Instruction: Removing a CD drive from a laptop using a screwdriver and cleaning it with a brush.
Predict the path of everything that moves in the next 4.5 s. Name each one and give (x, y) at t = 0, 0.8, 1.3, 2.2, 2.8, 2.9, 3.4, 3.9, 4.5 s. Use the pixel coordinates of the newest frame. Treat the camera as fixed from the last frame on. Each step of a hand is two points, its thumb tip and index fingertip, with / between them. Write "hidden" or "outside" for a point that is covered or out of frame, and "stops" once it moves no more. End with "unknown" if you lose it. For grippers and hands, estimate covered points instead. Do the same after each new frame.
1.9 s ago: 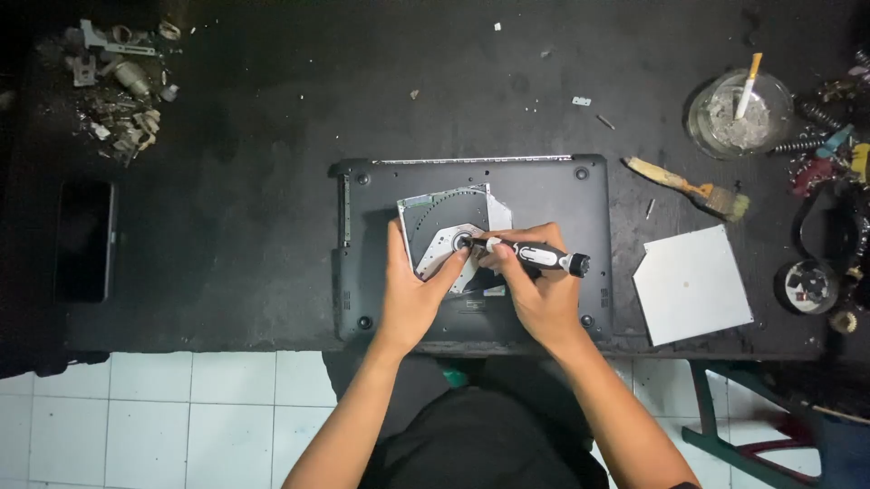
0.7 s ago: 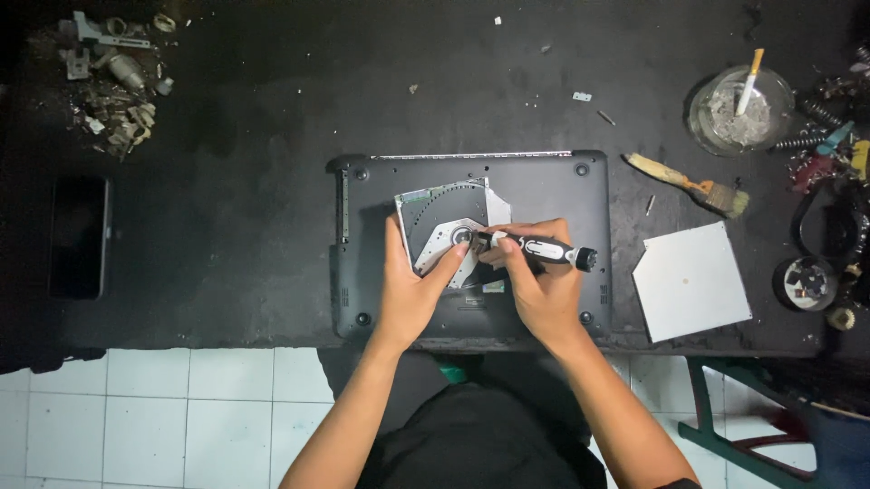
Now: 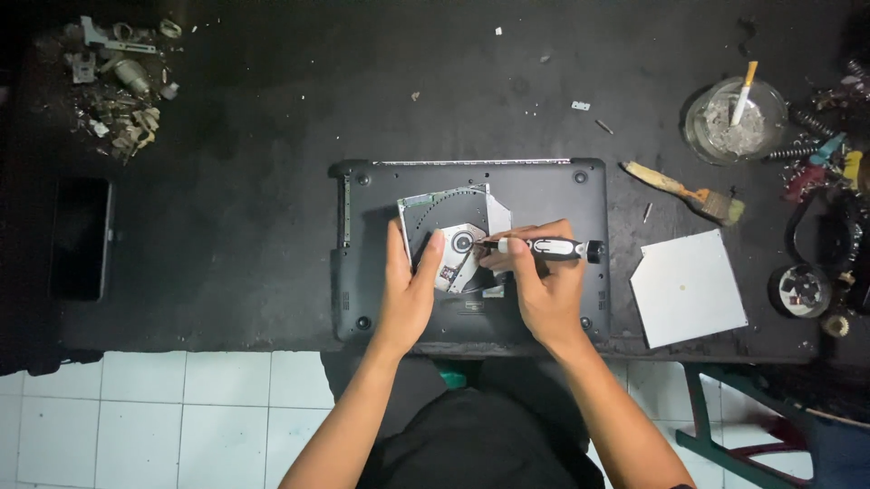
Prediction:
left hand: (448, 231)/(421, 196) (468, 252)/(433, 208) (466, 247)/(427, 199) (456, 240)/(423, 205) (472, 254)/(435, 207) (473, 253)/(436, 207) (448, 235)/(424, 202) (473, 256)/(436, 209) (469, 248)/(434, 209)

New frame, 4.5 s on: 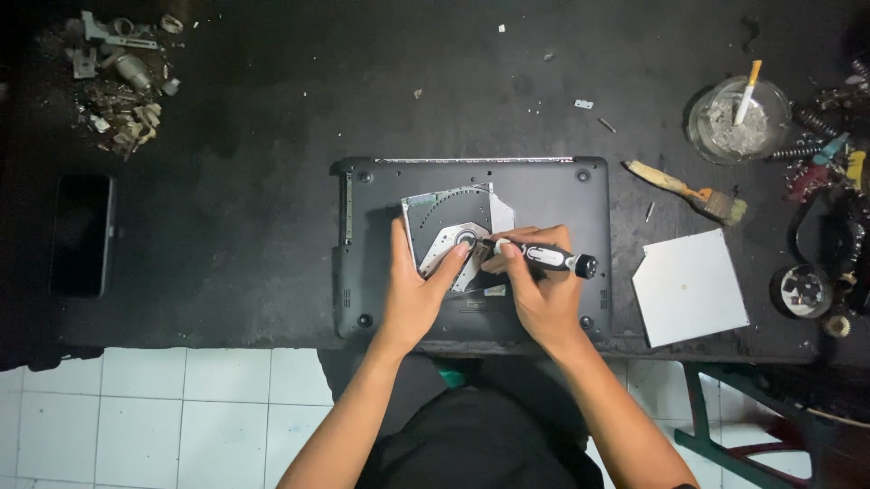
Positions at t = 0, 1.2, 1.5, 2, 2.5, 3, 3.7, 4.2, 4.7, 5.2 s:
silver and black CD drive: (455, 236) (455, 237) (457, 236) (456, 238) (456, 239) (456, 238) (456, 239) (454, 244) (473, 240) (470, 246)
black and white screwdriver: (541, 254) (539, 253) (550, 250) (544, 252) (540, 253) (539, 251) (574, 248) (551, 236) (570, 233) (560, 235)
left hand: (471, 247)/(436, 207) (470, 253)/(436, 210) (448, 225)/(420, 201) (473, 254)/(435, 204) (470, 252)/(435, 211) (469, 252)/(435, 213) (463, 244)/(433, 203) (456, 233)/(411, 195) (263, 284)/(263, 250) (112, 241)/(44, 235)
right hand: (501, 243)/(513, 240) (501, 242)/(510, 238) (514, 239)/(517, 239) (504, 243)/(514, 236) (500, 241)/(510, 234) (501, 241)/(509, 237) (556, 231)/(548, 209) (509, 228)/(537, 224) (529, 227)/(547, 221) (524, 227)/(540, 224)

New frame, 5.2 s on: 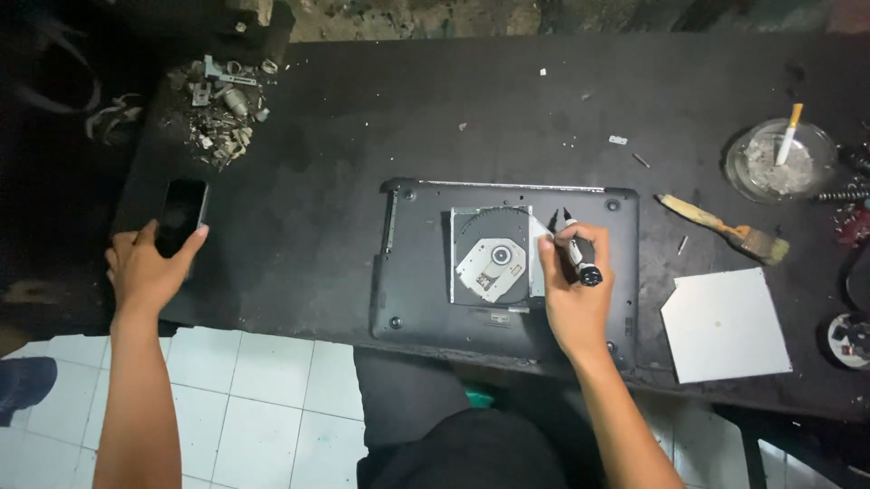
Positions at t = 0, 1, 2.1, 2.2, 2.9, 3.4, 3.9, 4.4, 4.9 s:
silver and black CD drive: (495, 257) (495, 257) (495, 257) (495, 257) (495, 257) (495, 257) (505, 250) stops
black and white screwdriver: (579, 253) (576, 252) (574, 251) (574, 252) (573, 250) (573, 249) (592, 247) (614, 252) (674, 283)
black smartphone: (181, 220) (68, 158) (96, 160) (109, 169) (158, 216) (164, 224) (178, 226) stops
left hand: (202, 231)/(153, 223) (113, 174)/(36, 161) (135, 177)/(72, 168) (144, 187)/(92, 176) (185, 222)/(146, 204) (190, 224)/(147, 205) (187, 206)/(162, 181) (518, 275)/(509, 232) (520, 270)/(497, 225)
right hand: (545, 242)/(560, 241) (543, 244)/(559, 241) (545, 243)/(559, 241) (545, 243)/(559, 243) (544, 243)/(555, 244) (546, 241)/(556, 245) (559, 236)/(572, 237) (574, 232)/(598, 237) (685, 284)/(668, 237)

